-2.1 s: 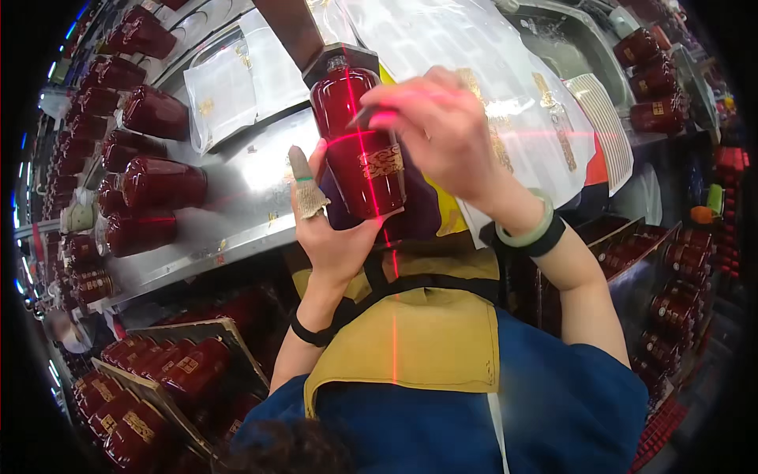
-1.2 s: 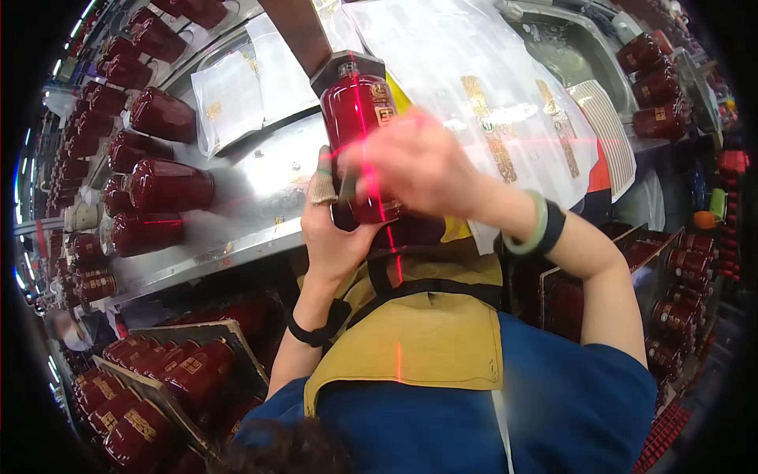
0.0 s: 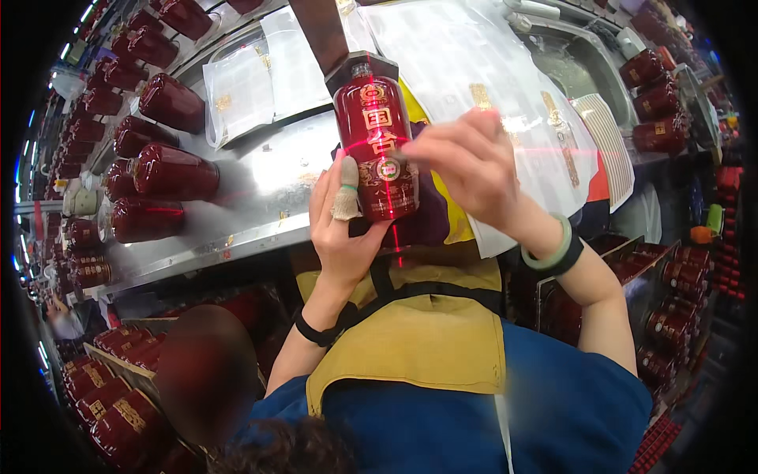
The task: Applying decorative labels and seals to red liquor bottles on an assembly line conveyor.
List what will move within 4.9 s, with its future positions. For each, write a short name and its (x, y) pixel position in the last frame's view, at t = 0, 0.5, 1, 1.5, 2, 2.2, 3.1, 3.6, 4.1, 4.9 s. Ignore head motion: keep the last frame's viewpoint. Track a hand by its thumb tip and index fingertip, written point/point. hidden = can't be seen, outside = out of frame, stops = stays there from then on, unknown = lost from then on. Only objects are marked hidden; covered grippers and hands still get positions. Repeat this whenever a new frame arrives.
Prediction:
dark green scraper card: (399, 154) (367, 181) (394, 172) (470, 117) (409, 169) (423, 183) (398, 224) (384, 247) (387, 240) (454, 108)
left hand: (388, 211)/(356, 164) (395, 211)/(322, 151) (380, 204)/(344, 151) (388, 216)/(379, 154) (390, 217)/(351, 150) (384, 206)/(384, 154) (388, 209)/(341, 149) (387, 208)/(351, 157) (392, 208)/(352, 156) (281, 106)/(246, 103)
right hand: (424, 163)/(415, 154) (398, 196)/(386, 193) (413, 174)/(400, 162) (470, 114)/(484, 104) (421, 194)/(412, 190) (440, 187)/(441, 174) (388, 207)/(379, 196) (414, 234)/(399, 230) (415, 231)/(402, 227) (469, 99)/(459, 83)

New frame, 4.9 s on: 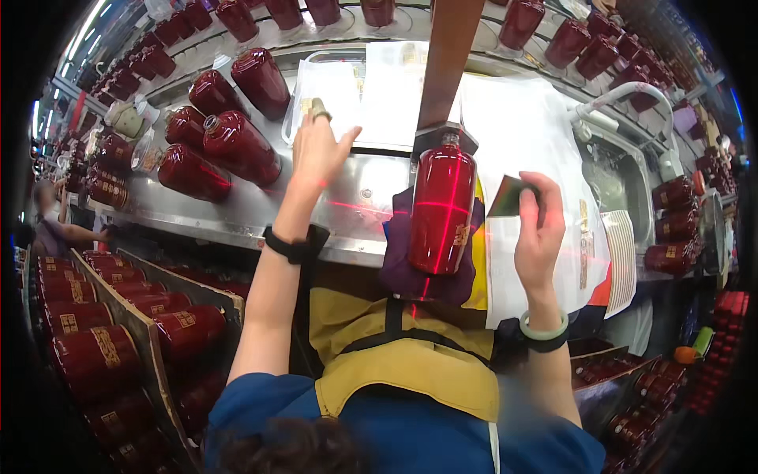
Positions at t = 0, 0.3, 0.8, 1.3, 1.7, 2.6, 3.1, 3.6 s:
dark green scraper card: (512, 198) (525, 245) (435, 288) (500, 261) (485, 204) stops
square gold decal: (308, 107) (332, 121) (382, 153) (451, 203) (444, 200) (445, 196) stops
left hand: (359, 133)/(328, 114) (366, 133)/(335, 122) (328, 136)/(337, 119) (418, 207)/(451, 194) (433, 190)/(415, 151) (435, 180)/(423, 155) stops
right hand: (526, 195)/(523, 178) (483, 250)/(506, 221) (438, 272)/(426, 247) (465, 245)/(479, 226) (451, 196)/(471, 167) stops

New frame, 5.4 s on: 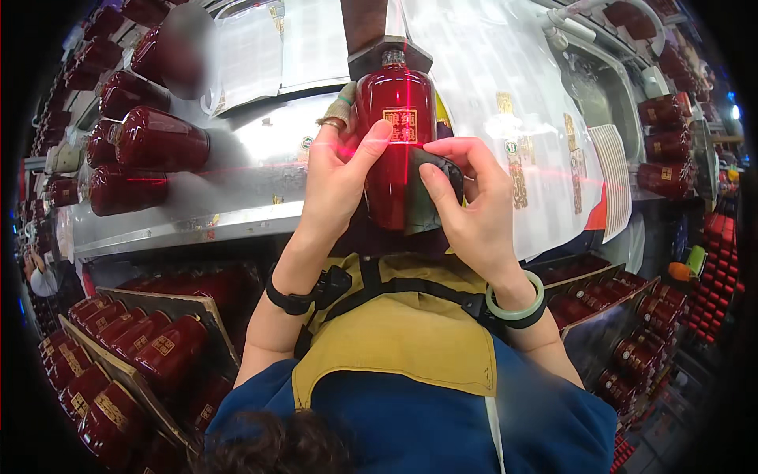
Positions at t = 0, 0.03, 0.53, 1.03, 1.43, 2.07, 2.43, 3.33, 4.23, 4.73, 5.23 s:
red bottle with gold decorations: (397, 145) (397, 143) (399, 145) (401, 143) (399, 144) (398, 142) (394, 138) (409, 144) (558, 205) (671, 190) (667, 181)
dark green scraper card: (431, 187) (432, 186) (458, 133) (460, 132) (457, 134) (458, 113) hidden hidden (580, 205) hidden hidden
left hand: (386, 123)/(361, 87) (385, 122)/(362, 87) (384, 109)/(363, 76) (385, 108)/(364, 77) (383, 109)/(362, 78) (404, 134)/(359, 83) (421, 178)/(356, 105) (406, 212)/(355, 139) (518, 245)/(525, 136) (488, 152)/(497, 88) (478, 154)/(493, 112)
right hand: (428, 170)/(431, 151) (429, 170)/(431, 150) (408, 129)/(429, 119) (413, 127)/(430, 119) (412, 128)/(429, 120) (454, 109)/(451, 77) (408, 148)/(385, 130) (414, 95)/(404, 82) (557, 204)/(567, 188) (675, 180)/(676, 177) (673, 176)/(676, 175)

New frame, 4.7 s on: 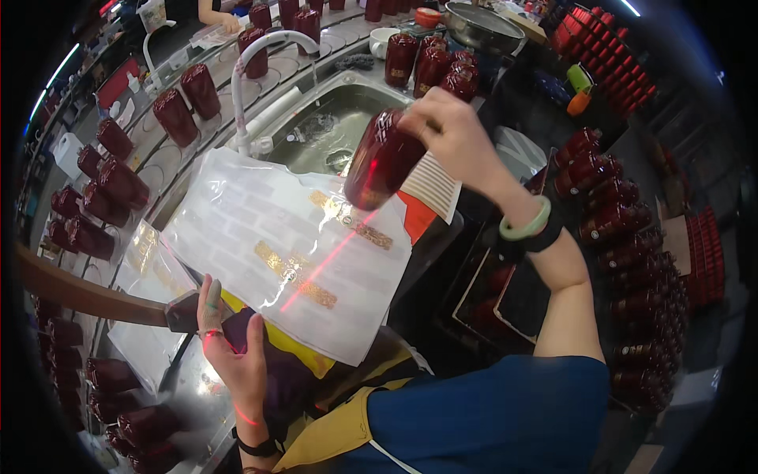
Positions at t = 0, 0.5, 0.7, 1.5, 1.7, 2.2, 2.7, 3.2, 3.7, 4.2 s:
red bottle with gold decorations: (383, 160) (432, 117) (430, 119) (432, 117) (433, 118) (439, 120) (429, 120) (439, 122) stops
gold-striped decal sheet: (429, 184) (429, 184) (429, 184) (408, 173) (410, 173) (410, 177) (394, 182) stops
left hand: (254, 317)/(217, 283) (255, 320)/(233, 293) (262, 319)/(239, 290) (358, 163)/(345, 158) (356, 155)/(350, 145) (356, 168)/(355, 158) (337, 169)/(336, 157) (276, 239)/(218, 187) unknown
right hand: (405, 126)/(404, 121) (440, 98)/(442, 93) (437, 96)/(439, 92) (443, 92)/(449, 81) (441, 92)/(452, 91) (444, 88)/(450, 88) (437, 89)/(440, 88) (456, 78)/(463, 71) (331, 119)/(330, 111) (270, 205)/(264, 202)

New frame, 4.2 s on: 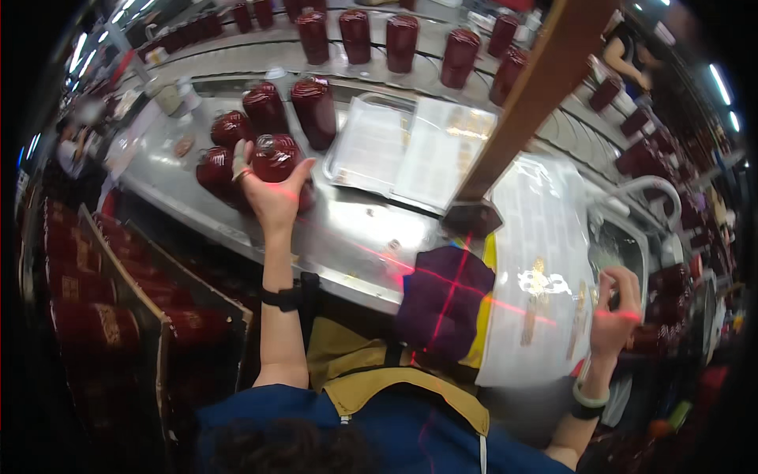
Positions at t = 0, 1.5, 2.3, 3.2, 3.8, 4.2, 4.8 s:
dark green scraper card: hidden (490, 320) (555, 288) (563, 292) (550, 307) (504, 312) hidden
plain red bottle: (280, 168) (469, 277) (428, 33) (587, 115) stops
glossy red bottle: (313, 38) (313, 38) (313, 38) (544, 76) (561, 85) (395, 163) (480, 285)
left hand: (309, 160)/(247, 142) (488, 289)/(463, 248) (391, 45)/(372, 37) (522, 78)/(502, 61) (521, 75)/(502, 48) (318, 124)/(345, 105) (453, 230)/(454, 231)
right hand: (606, 277)/(610, 273) (442, 337)/(499, 266) (528, 283)/(540, 254) (544, 283)/(553, 264) (531, 295)/(541, 277) (466, 314)/(488, 267) (437, 333)/(489, 261)

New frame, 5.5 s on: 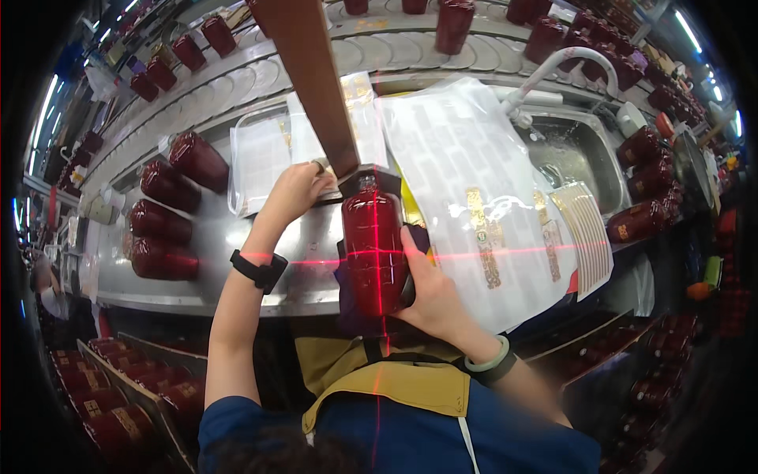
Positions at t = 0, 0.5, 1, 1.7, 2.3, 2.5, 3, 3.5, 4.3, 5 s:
dark green scraper card: hidden hidden (440, 233) (414, 199) (418, 201) (418, 201) (421, 204) (425, 227) (421, 207) (419, 208)
gold Chinese-character decal: hidden hidden (387, 252) (377, 238) stops
left hand: (326, 185)/(326, 173) (317, 197)/(328, 178) (380, 262)/(384, 238) (376, 249)/(356, 217) (376, 254)/(348, 214) (376, 255)/(349, 216) (370, 248)/(346, 211) (364, 228)/(347, 197) (367, 224)/(350, 197) (364, 216)/(355, 196)
right hand: (379, 307)/(404, 229) (384, 305)/(409, 224) (405, 245)/(408, 213) (370, 207)/(384, 194) (373, 210)/(387, 194) (371, 209)/(386, 193) (379, 209)/(389, 194) (384, 232)/(397, 197) (378, 211)/(389, 200) (377, 210)/(389, 199)

